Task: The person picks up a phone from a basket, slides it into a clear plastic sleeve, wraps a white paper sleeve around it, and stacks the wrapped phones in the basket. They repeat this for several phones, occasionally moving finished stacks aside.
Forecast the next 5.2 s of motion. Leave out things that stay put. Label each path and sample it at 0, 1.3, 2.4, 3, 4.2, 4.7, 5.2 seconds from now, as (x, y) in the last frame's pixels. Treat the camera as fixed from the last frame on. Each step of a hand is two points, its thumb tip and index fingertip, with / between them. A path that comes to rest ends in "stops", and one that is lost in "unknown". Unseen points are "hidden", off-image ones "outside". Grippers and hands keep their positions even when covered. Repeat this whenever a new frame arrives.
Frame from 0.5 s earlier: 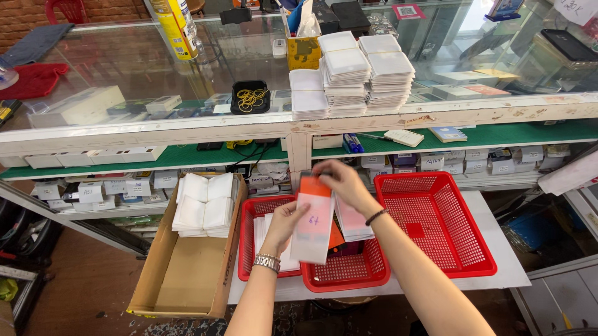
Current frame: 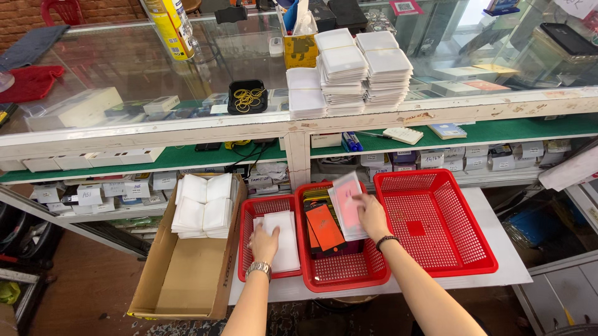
orange screen protector: (324, 227) (313, 217) (333, 167) (318, 188) (319, 205) (356, 206) (356, 206)
translucent white sleeve: (282, 240) (288, 218) (310, 226) (309, 231) (318, 205) (356, 207) (356, 207)
orange screen protector: (312, 236) (312, 236) (312, 236) (312, 236) (312, 236) (312, 236) (316, 192)
translucent white sleeve: hidden hidden hidden hidden (284, 242) (284, 242) (276, 216)
left hand: (281, 223)/(259, 216) (282, 200)/(287, 201) (311, 211)/(312, 211) (307, 207)/(314, 210) (285, 190)/(284, 189) (279, 247)/(258, 236) (274, 215)/(264, 208)
right hand: (356, 202)/(352, 191) (317, 214)/(313, 208) (335, 172)/(337, 168) (320, 186)/(319, 175) (328, 210)/(326, 181) (312, 234)/(332, 208) (316, 203)/(319, 195)

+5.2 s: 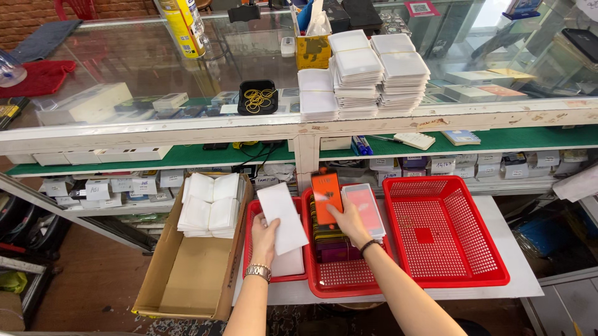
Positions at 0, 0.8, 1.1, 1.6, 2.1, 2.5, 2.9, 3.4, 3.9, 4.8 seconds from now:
orange screen protector: (327, 198) (335, 166) (328, 172) (326, 183) (321, 215) (356, 211) (354, 210) (350, 203) (337, 202) (334, 201)
translucent white sleeve: (282, 217) (306, 225) (310, 228) (311, 234) (320, 213) (356, 213) (354, 212) (350, 204) (337, 202) (334, 201)
stack of sleeved screen protectors: (364, 215) (364, 215) (364, 215) (364, 215) (364, 215) (364, 215) (364, 215) (368, 208) (364, 199) (360, 198)
left hand: (279, 216)/(270, 209) (317, 209)/(315, 207) (320, 211)/(319, 210) (315, 207)/(319, 208) (296, 185)/(304, 188) (283, 229)/(265, 224) (323, 208)/(315, 202) (360, 212)/(349, 217) (333, 216)/(325, 197) (338, 209)/(329, 196)
right hand: (323, 206)/(326, 197) (329, 176)/(331, 164) (325, 183)/(326, 171) (335, 170)/(336, 151) (330, 211)/(337, 179) (363, 214)/(359, 199) (350, 218)/(370, 200) (354, 224)/(366, 207) (343, 206)/(347, 183) (344, 211)/(347, 208)

